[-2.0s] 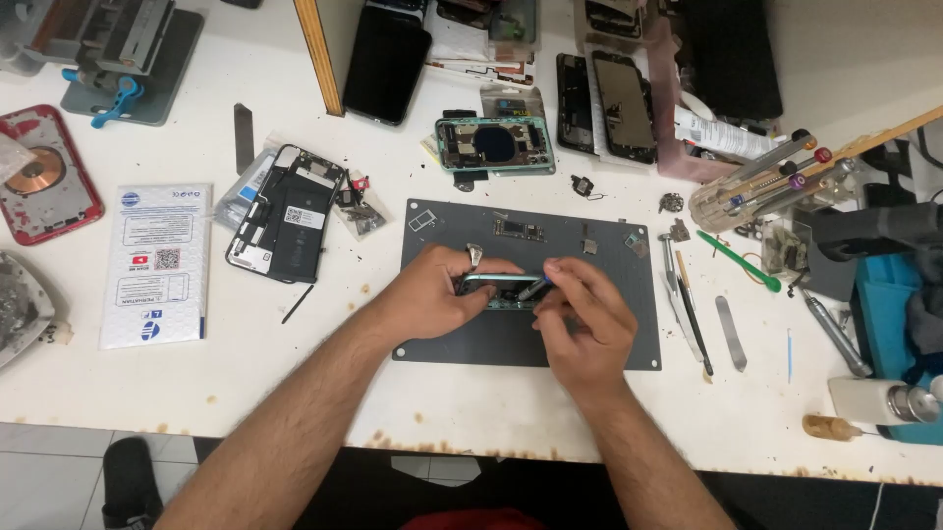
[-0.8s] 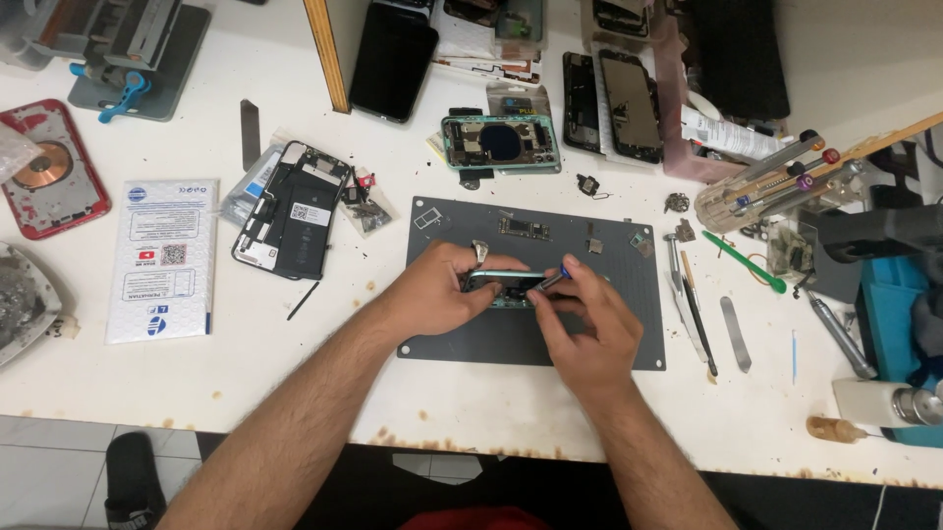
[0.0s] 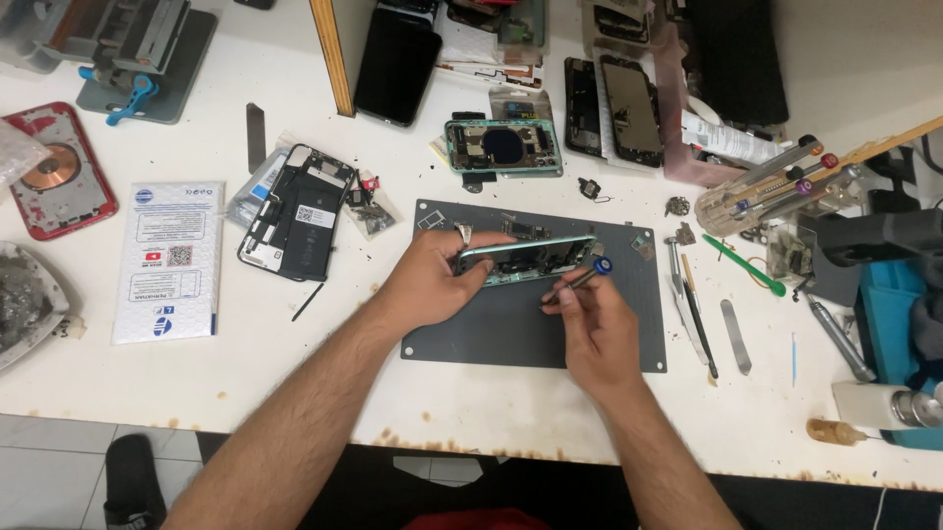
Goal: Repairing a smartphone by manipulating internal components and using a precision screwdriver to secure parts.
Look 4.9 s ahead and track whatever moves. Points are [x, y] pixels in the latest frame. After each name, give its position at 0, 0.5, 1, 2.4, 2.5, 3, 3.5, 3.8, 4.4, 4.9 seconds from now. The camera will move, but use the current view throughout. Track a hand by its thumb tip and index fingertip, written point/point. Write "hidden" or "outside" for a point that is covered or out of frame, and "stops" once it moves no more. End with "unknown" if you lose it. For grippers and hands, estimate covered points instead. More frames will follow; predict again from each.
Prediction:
blue-capped precision screwdriver: [579, 280] [605, 273] [559, 264] [528, 272] [525, 273] [530, 271] stops
right hand: [567, 292]/[561, 277] [587, 288]/[589, 267] [540, 284]/[599, 229] [524, 283]/[540, 249] [520, 283]/[533, 251] [530, 283]/[534, 255] [524, 284]/[535, 254] [538, 280]/[537, 250] [531, 283]/[543, 247] [529, 286]/[553, 244]

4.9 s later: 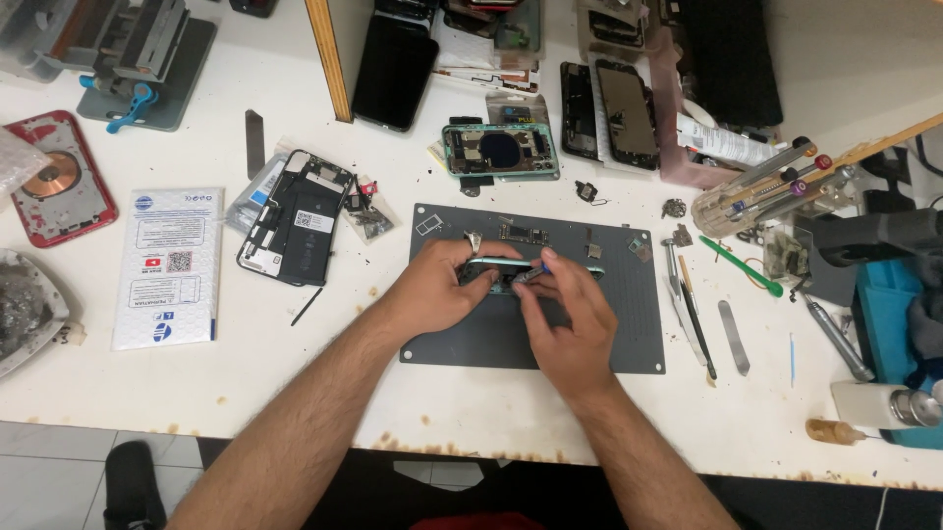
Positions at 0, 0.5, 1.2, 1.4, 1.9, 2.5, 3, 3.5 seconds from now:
blue-capped precision screwdriver: [528, 274] [583, 284] [545, 297] [559, 298] [707, 276] [715, 299] [714, 302] [714, 332]
black tweezers: [698, 333] [698, 333] [698, 333] [698, 333] hidden hidden hidden [589, 336]
left hand: [488, 279]/[514, 258] [486, 278]/[514, 258] [488, 279]/[517, 258] [491, 279]/[519, 259] [492, 288]/[522, 273] [501, 299]/[534, 290] [502, 306]/[533, 300] [491, 276]/[518, 265]
right hand: [525, 289]/[548, 248] [565, 299]/[569, 274] [546, 305]/[537, 295] [557, 307]/[547, 294] [700, 290]/[710, 284] [702, 326]/[705, 312] [704, 326]/[704, 312] [584, 337]/[582, 322]

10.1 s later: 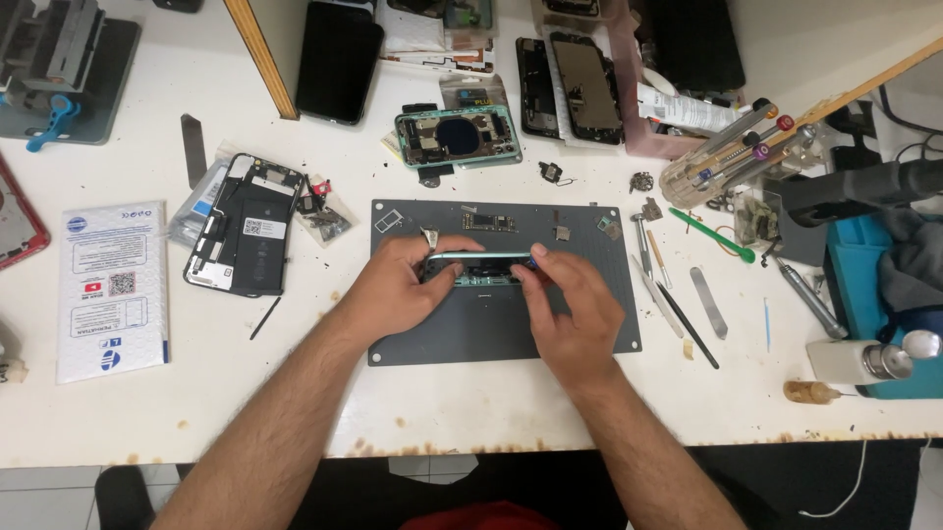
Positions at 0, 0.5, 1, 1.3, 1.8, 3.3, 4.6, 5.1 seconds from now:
blue-capped precision screwdriver: [526, 265] [529, 265] [529, 264] [528, 264] [528, 262] [535, 265] [572, 280] [580, 274]
right hand: [521, 270]/[534, 248] [536, 269]/[543, 243] [533, 268]/[545, 240] [529, 265]/[542, 236] [541, 267]/[540, 240] [534, 274]/[554, 241] [571, 291]/[610, 245] [579, 282]/[568, 266]

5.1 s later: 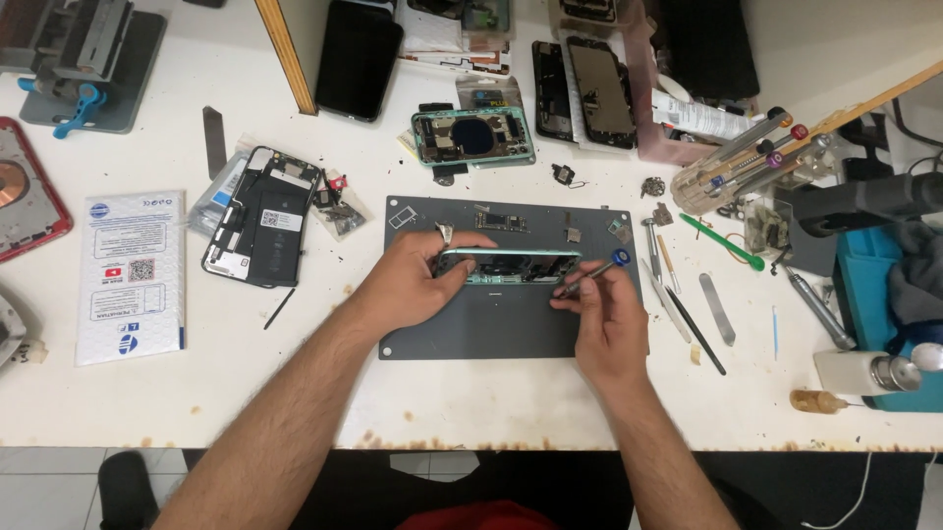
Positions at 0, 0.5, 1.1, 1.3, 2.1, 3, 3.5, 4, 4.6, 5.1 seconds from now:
blue-capped precision screwdriver: [592, 275] [611, 278] [545, 274] [533, 279] [573, 248] [536, 258] stops
right hand: [591, 284]/[580, 267] [609, 285]/[599, 269] [545, 294]/[536, 287] [537, 300]/[528, 294] [559, 266]/[583, 218] [525, 267]/[548, 229] [522, 268]/[540, 228] [527, 261]/[544, 224] [535, 262]/[543, 230] [537, 265]/[543, 231]

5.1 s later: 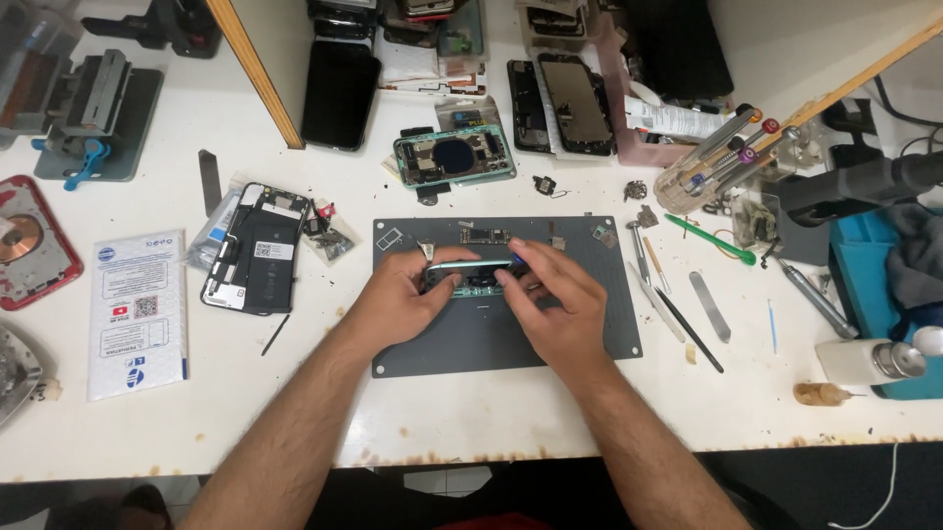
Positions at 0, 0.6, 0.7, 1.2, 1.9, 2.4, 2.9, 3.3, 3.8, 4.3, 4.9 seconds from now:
blue-capped precision screwdriver: [510, 268] [511, 266] [514, 266] [577, 258] [571, 284] [569, 288] [570, 285] [566, 291] [569, 289] [674, 254] [679, 281]
right hand: [514, 275]/[516, 242] [505, 278]/[518, 238] [508, 278]/[520, 240] [564, 274]/[606, 221] [575, 285]/[569, 271] [573, 287]/[571, 272] [578, 286]/[578, 267] [546, 300]/[551, 279] [550, 299]/[548, 287] [647, 269]/[647, 249] [695, 302]/[696, 284]

